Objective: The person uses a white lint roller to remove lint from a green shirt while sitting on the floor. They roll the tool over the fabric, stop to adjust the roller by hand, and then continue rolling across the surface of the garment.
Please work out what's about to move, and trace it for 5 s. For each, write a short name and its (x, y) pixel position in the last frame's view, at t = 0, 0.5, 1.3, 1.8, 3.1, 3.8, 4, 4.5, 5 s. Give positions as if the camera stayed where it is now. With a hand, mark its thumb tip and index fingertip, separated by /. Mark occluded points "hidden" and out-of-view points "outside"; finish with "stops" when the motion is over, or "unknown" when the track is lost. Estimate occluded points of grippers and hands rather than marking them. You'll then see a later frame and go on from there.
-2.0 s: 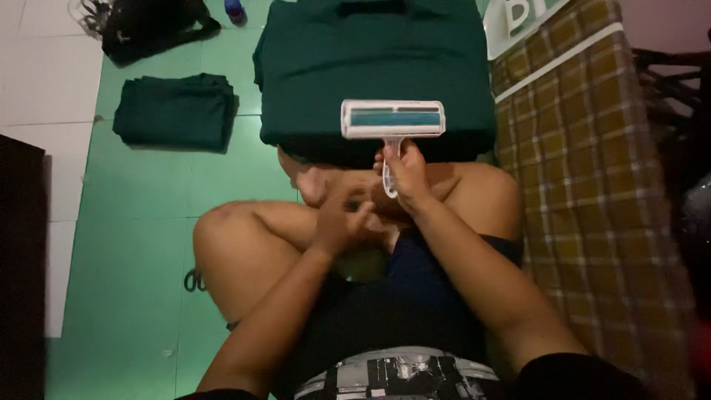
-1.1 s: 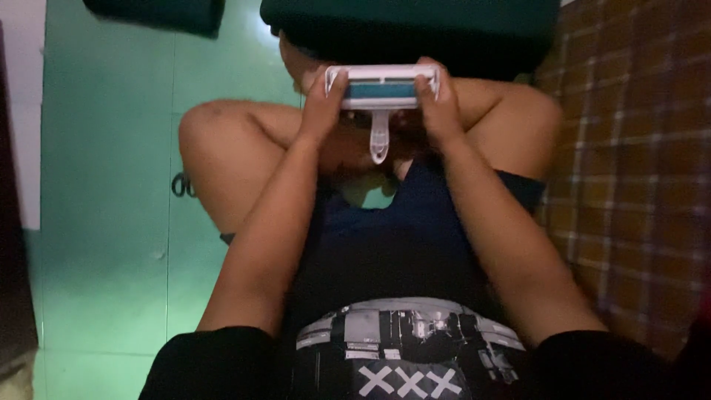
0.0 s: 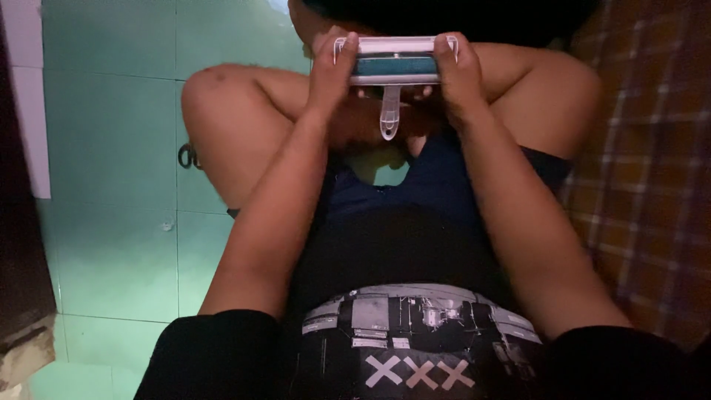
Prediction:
left hand: (352, 36)/(355, 51) (361, 48)/(362, 39) (362, 52)/(349, 31) (353, 32)/(346, 23) (341, 34)/(349, 46) (338, 180)/(338, 170) (328, 128)/(311, 121) (378, 62)/(374, 57) (351, 64)/(336, 17)
right hand: (439, 36)/(435, 45) (433, 47)/(437, 33) (431, 50)/(435, 28) (440, 38)/(434, 42) (438, 33)/(433, 51) stops

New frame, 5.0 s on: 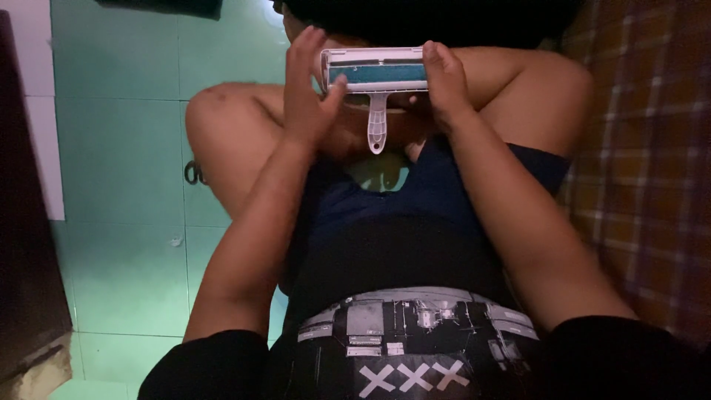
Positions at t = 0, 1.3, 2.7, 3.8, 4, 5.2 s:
left hand: (341, 76)/(323, 33) (341, 71)/(336, 57) (342, 73)/(342, 66) (358, 103)/(350, 68) (359, 101)/(347, 64) (357, 99)/(345, 65)
right hand: (427, 43)/(417, 58) (413, 60)/(410, 53) (412, 60)/(408, 53) (408, 69)/(411, 53) stops

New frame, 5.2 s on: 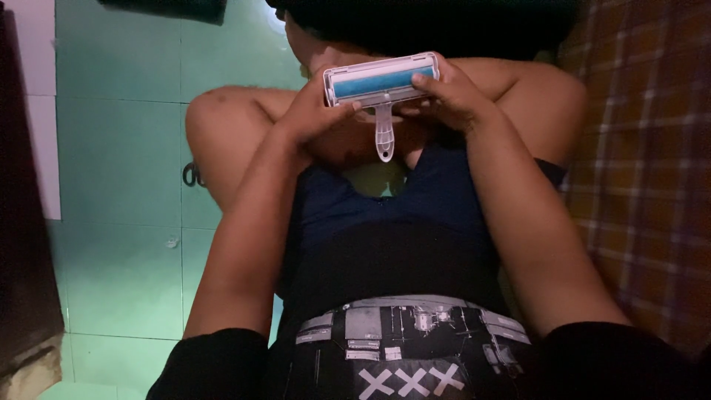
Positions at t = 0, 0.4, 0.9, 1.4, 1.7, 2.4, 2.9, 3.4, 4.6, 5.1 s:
left hand: (359, 105)/(347, 71) (360, 103)/(359, 71) (361, 105)/(357, 68) (359, 104)/(359, 72) (362, 111)/(359, 69) (357, 106)/(350, 71) (353, 94)/(344, 65) (348, 77)/(342, 75) (356, 95)/(344, 67) (352, 91)/(346, 67)
right hand: (412, 78)/(412, 63) (408, 65)/(410, 65) (413, 82)/(411, 62) (411, 64)/(409, 68) (411, 84)/(409, 61) (412, 68)/(409, 68) (413, 68)/(410, 64) (414, 64)/(407, 68) (404, 88)/(406, 62) (409, 80)/(409, 60)

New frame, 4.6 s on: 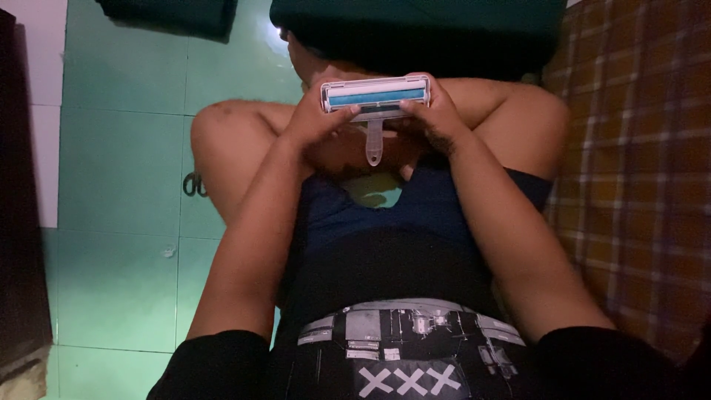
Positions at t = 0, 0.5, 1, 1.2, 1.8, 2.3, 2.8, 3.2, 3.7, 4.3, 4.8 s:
white lint roller with blue strip: (375, 99) (376, 100) (376, 100) (376, 101) (376, 100) (375, 101) (375, 101) (374, 101) (373, 86) (449, 58) outside
left hand: (357, 110)/(345, 84) (352, 107)/(347, 84) (354, 103)/(348, 80) (348, 98)/(345, 84) (349, 101)/(344, 81) (352, 109)/(345, 80) (348, 107)/(342, 80) (344, 100)/(341, 80) (331, 88)/(331, 69) (402, 76)/(416, 28) outside
right hand: (401, 104)/(404, 80) (407, 97)/(406, 79) (402, 96)/(407, 84) (408, 89)/(407, 84) (401, 94)/(406, 78) (402, 98)/(407, 77) (404, 101)/(407, 76) (407, 91)/(406, 77) (439, 67)/(412, 56) (481, 18)/(442, 31) outside

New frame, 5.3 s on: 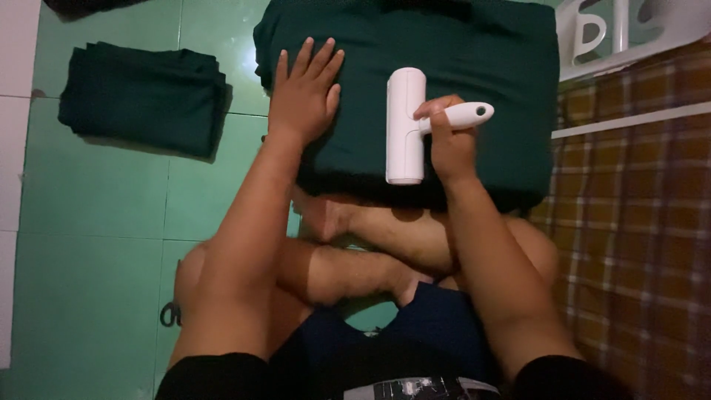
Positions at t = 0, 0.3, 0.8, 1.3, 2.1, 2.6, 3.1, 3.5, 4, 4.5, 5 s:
white lint roller with blue strip: (409, 126) (373, 122) (482, 130) (440, 127) (331, 113) (295, 112) (434, 144) (423, 157) (408, 117) (480, 98) (567, 89)
left hand: (339, 87)/(342, 52) (326, 79)/(333, 47) (325, 80)/(332, 50) (327, 81)/(333, 50) (260, 93)/(265, 72) (205, 92)/(206, 71) (379, 117)/(386, 86) (340, 102)/(336, 67) stops
right hand: (433, 107)/(427, 114) (395, 103)/(389, 112) (531, 118)/(513, 124) (477, 110)/(469, 116) (348, 96)/(347, 101) (317, 104)/(315, 100) (451, 174)/(453, 159) (396, 189)/(399, 180) (342, 116)/(354, 114) (414, 78)/(428, 86) (493, 70)/(504, 75)

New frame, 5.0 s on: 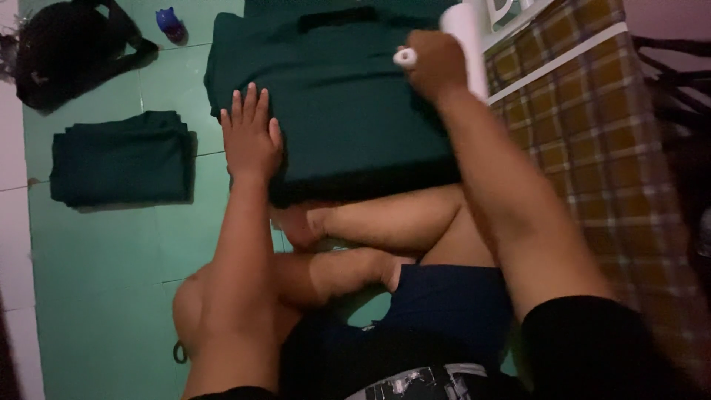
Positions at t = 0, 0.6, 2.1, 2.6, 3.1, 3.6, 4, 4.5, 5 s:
white lint roller with blue strip: (464, 56) (412, 95) (471, 93) (417, 136) (458, 127) (458, 134) (515, 112) (374, 213) (363, 229)
left hand: (274, 120)/(264, 89) (274, 121)/(266, 94) (273, 122)/(265, 89) (274, 125)/(268, 93) (273, 124)/(268, 93) (275, 125)/(269, 94) (301, 139)/(290, 104) (350, 244)/(345, 198) (344, 263)/(333, 206)
right hand: (397, 57)/(408, 58) (355, 95)/(371, 100) (408, 87)/(421, 92) (355, 137)/(363, 144) (393, 125)/(405, 137) (394, 139)/(403, 147) (565, 74)/(565, 68) (416, 188)/(386, 202) (439, 224)/(395, 227)

